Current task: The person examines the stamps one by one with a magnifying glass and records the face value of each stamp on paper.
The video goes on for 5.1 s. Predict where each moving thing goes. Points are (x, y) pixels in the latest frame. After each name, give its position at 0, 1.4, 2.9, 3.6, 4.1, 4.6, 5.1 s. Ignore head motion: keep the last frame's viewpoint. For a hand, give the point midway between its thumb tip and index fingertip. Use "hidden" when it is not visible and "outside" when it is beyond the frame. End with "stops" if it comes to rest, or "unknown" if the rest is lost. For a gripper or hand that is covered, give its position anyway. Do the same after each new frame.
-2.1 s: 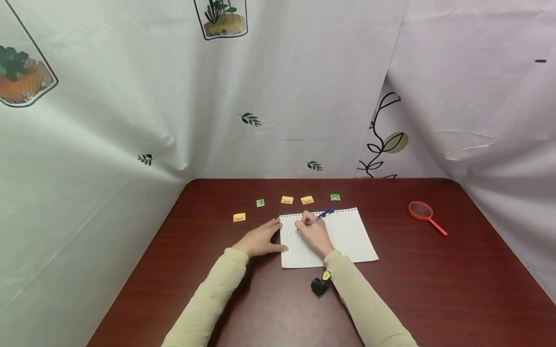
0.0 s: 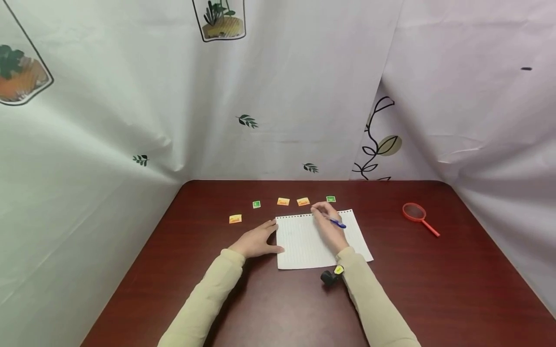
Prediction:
blue ballpoint pen: (331, 220) (398, 231) (388, 239) stops
right hand: (309, 209) (386, 220) (388, 225) (387, 226) (387, 227) (387, 227) (400, 221)

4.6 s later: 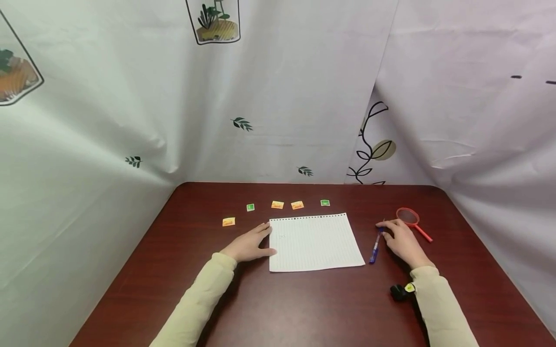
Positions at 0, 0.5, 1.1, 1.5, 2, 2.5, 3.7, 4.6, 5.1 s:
red magnifying glass: (414, 223) (414, 223) (414, 223) (413, 224) (413, 224) (402, 202) (289, 184) (260, 206) (258, 212)
left hand: (269, 242) (271, 242) (252, 225) (244, 218) stops
right hand: (380, 232) (393, 226) (429, 235) (428, 239) (427, 238) (414, 217) (296, 197) (268, 217) (266, 221)

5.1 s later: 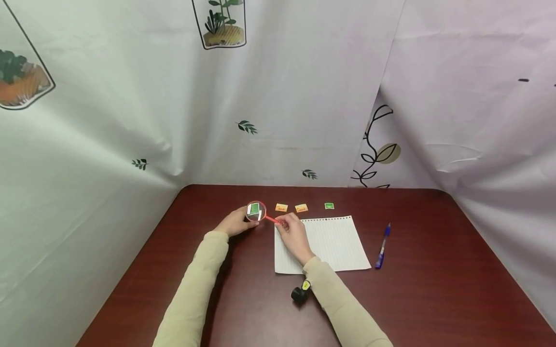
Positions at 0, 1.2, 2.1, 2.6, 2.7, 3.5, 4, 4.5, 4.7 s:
red magnifying glass: (263, 215) (262, 213) (306, 194) (345, 189) (354, 190) (406, 201) (419, 213) (420, 220) (420, 222)
right hand: (271, 224) (270, 222) (314, 205) (355, 201) (363, 201) (417, 215) (431, 228) (433, 234) (433, 236)

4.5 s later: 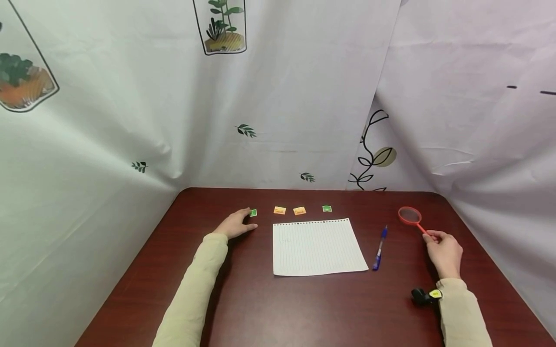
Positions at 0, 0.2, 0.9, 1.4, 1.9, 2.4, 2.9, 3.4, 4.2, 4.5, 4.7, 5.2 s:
blue ballpoint pen: (381, 249) (381, 249) (381, 249) (381, 249) (381, 249) (381, 249) (381, 249) (381, 249) (382, 248) (377, 241) (375, 239) (369, 227)
right hand: (429, 236) (428, 238) (427, 240) (426, 242) (427, 241) (426, 233) (408, 233) (393, 236) (384, 234) (382, 235) (383, 236) (385, 239)

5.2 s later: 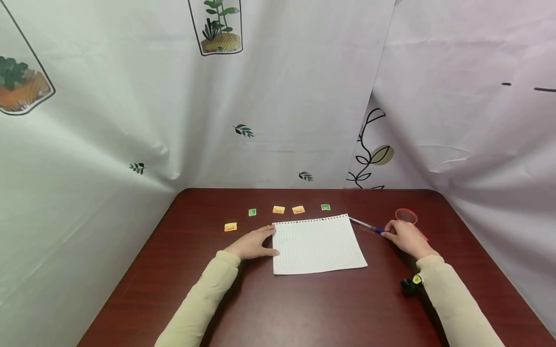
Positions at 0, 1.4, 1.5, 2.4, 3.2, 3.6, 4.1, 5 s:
blue ballpoint pen: (367, 226) (353, 198) (350, 199) (340, 200) (335, 213) (325, 215) (318, 219) (314, 219)
right hand: (383, 237) (362, 221) (359, 221) (339, 224) (317, 230) (305, 231) (299, 232) (297, 235)

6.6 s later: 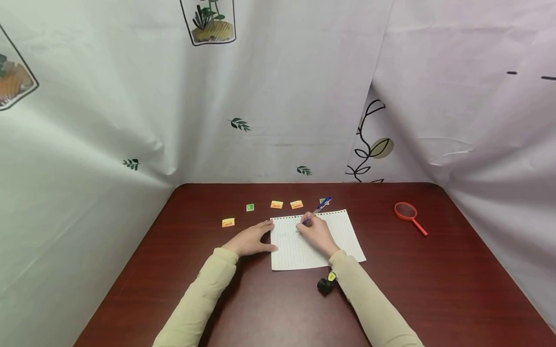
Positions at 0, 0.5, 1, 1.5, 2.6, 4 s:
blue ballpoint pen: (314, 213) (320, 211) (319, 211) (320, 212) (321, 211) (322, 204)
right hand: (297, 228) (301, 224) (300, 226) (301, 224) (302, 225) (308, 219)

